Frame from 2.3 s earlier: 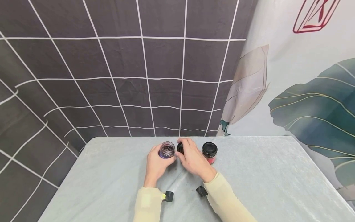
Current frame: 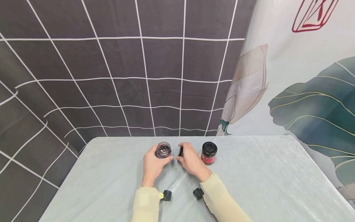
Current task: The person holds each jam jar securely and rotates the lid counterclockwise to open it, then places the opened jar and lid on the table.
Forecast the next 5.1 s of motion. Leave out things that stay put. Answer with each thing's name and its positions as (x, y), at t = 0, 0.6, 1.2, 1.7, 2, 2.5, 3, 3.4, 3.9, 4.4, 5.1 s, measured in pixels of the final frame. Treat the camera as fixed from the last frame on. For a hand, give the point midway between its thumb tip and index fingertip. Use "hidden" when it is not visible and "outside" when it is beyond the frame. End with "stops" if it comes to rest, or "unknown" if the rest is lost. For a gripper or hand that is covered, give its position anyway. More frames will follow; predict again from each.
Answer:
black lid with white lining: (181, 152) (180, 155) (178, 156) (178, 157) (178, 158) stops

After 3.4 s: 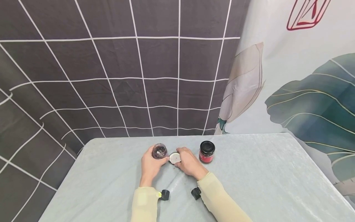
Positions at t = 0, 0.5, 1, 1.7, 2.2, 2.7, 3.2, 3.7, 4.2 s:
left hand: (165, 153) (165, 152) (165, 151) (165, 149) (163, 147) (160, 144) (158, 143) (160, 142) (163, 142)
right hand: (178, 158) (178, 158) (179, 157) (179, 155) (180, 153) (181, 151) (183, 149) (186, 147) (189, 146)

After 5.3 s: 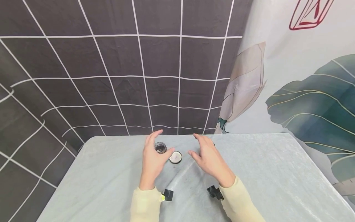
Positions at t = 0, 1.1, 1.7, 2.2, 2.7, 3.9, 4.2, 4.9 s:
left hand: (170, 140) (181, 143) (186, 146) (189, 147) (195, 150) (206, 150) (206, 151) (209, 153)
right hand: (194, 143) (201, 142) (205, 141) (208, 142) stops

